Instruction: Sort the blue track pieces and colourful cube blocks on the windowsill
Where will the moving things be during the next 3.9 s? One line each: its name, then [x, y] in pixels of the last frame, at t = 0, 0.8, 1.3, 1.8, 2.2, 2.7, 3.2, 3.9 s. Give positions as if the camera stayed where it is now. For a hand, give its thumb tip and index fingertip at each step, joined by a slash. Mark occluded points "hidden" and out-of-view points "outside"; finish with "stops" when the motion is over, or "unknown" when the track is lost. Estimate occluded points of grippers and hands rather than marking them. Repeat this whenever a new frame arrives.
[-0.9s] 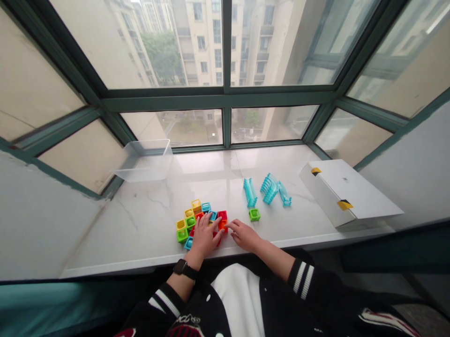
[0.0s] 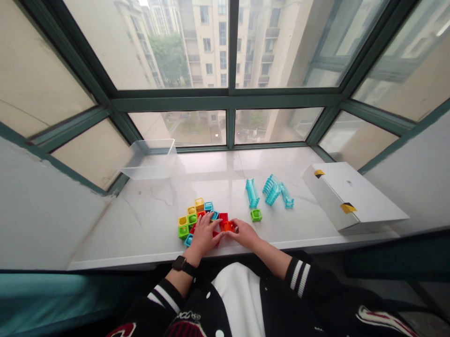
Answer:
orange cube block: [228, 227] [238, 224] [237, 225] [243, 225] [280, 213] [276, 215] stops
left hand: [223, 232]/[222, 220] [232, 232]/[229, 215] [236, 233]/[232, 217] [238, 238]/[235, 218] [213, 229]/[213, 219] [210, 231]/[208, 221] [209, 231]/[209, 222] [209, 230]/[206, 217]
right hand: [227, 233]/[228, 225] [240, 233]/[240, 216] [239, 233]/[238, 214] [242, 234]/[242, 215] [277, 217]/[282, 205] [274, 219]/[278, 209] [273, 218]/[277, 209] [292, 212]/[288, 209]

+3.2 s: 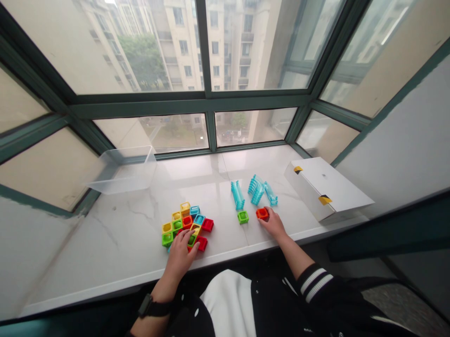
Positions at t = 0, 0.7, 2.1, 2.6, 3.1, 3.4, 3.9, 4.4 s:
right hand: [260, 218]/[263, 208] [278, 209]/[273, 207] [262, 217]/[261, 208] [261, 215]/[261, 208] [252, 218]/[249, 212] [246, 219]/[242, 213] [245, 219]/[241, 213] [217, 245]/[212, 236]

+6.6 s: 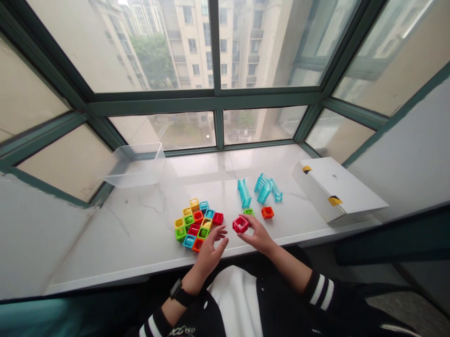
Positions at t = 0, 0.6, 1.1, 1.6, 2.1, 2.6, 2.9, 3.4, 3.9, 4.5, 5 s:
red cube block: [240, 225] [288, 208] [283, 210] stops
left hand: [227, 238]/[225, 227] [206, 233]/[206, 227] [208, 232]/[207, 228] [208, 233]/[208, 228] [207, 233]/[207, 228] [206, 233]/[205, 227] [206, 233]/[205, 228] [204, 233]/[203, 228] [198, 237]/[197, 230] [201, 226]/[201, 216] [203, 224]/[201, 217]
right hand: [238, 234]/[239, 216] [284, 212]/[290, 203] [280, 214]/[286, 205] [280, 214]/[285, 205] [280, 214]/[287, 203] [266, 214]/[266, 207] [265, 215]/[265, 208] [265, 214]/[265, 207] [263, 215]/[258, 211] [214, 257]/[204, 245] [212, 256]/[208, 249]

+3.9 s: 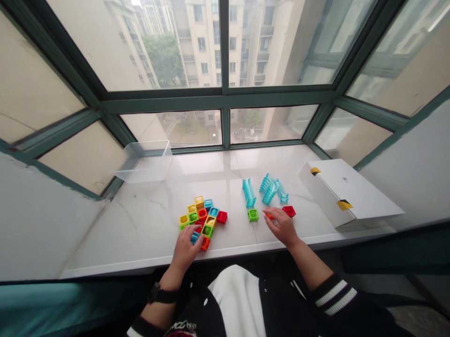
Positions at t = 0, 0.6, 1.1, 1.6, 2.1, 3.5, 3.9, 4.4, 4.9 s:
orange cube block: [205, 244] [205, 244] [207, 244] [233, 228] [230, 229] [240, 228] [273, 215] [276, 209] [274, 209]
left hand: [202, 234]/[201, 227] [205, 223]/[205, 214] [206, 222]/[205, 214] [206, 223]/[206, 214] [231, 238]/[229, 222] [232, 240]/[231, 223] [212, 226]/[209, 214] stops
right hand: [267, 216]/[262, 211] [216, 254]/[207, 242] [214, 254]/[210, 246] [239, 234]/[240, 231] [237, 235]/[237, 231] [239, 238]/[239, 216] [269, 222]/[273, 208] [272, 215]/[277, 203] [270, 216]/[275, 204]

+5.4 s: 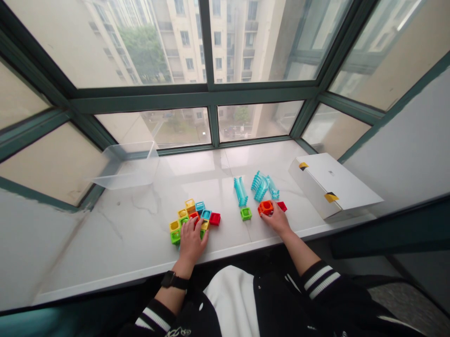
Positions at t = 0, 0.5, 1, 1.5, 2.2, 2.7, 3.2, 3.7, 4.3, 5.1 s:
red cube block: [215, 219] [215, 219] [215, 219] [215, 219] [215, 219] [215, 219] [215, 219] [216, 223] [225, 229] [224, 229]
left hand: [205, 230]/[204, 219] [205, 230]/[203, 219] [205, 230]/[204, 219] [205, 230]/[203, 219] [205, 230]/[203, 220] [205, 230]/[204, 220] [205, 230]/[203, 219] [208, 232]/[206, 220] [207, 234]/[207, 222] [226, 237]/[221, 224]
right hand: [263, 214]/[267, 202] [263, 214]/[268, 202] [263, 214]/[267, 202] [262, 213]/[267, 201] [263, 214]/[267, 199] [264, 215]/[270, 198] [271, 210]/[269, 202] [219, 231]/[215, 217] [229, 235]/[226, 223] [231, 237]/[229, 220]

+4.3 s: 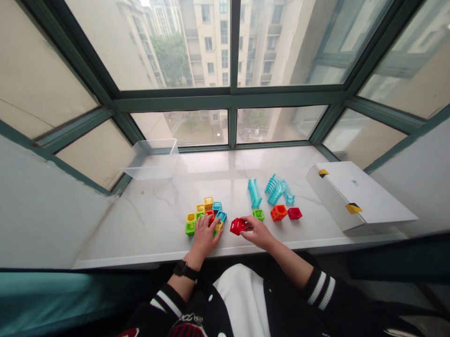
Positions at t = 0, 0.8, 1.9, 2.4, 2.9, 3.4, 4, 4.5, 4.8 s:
red cube block: [238, 227] [238, 226] [244, 229] [263, 224] [310, 210] [299, 209] stops
left hand: [220, 230]/[220, 218] [239, 234]/[235, 221] [245, 237]/[240, 224] [242, 232]/[242, 225] [242, 232]/[242, 226] stops
right hand: [241, 232]/[239, 221] [244, 234]/[243, 218] [242, 240]/[241, 219] [261, 236]/[260, 216] [302, 215]/[311, 203] [293, 214]/[299, 203] [290, 214]/[296, 207] stops

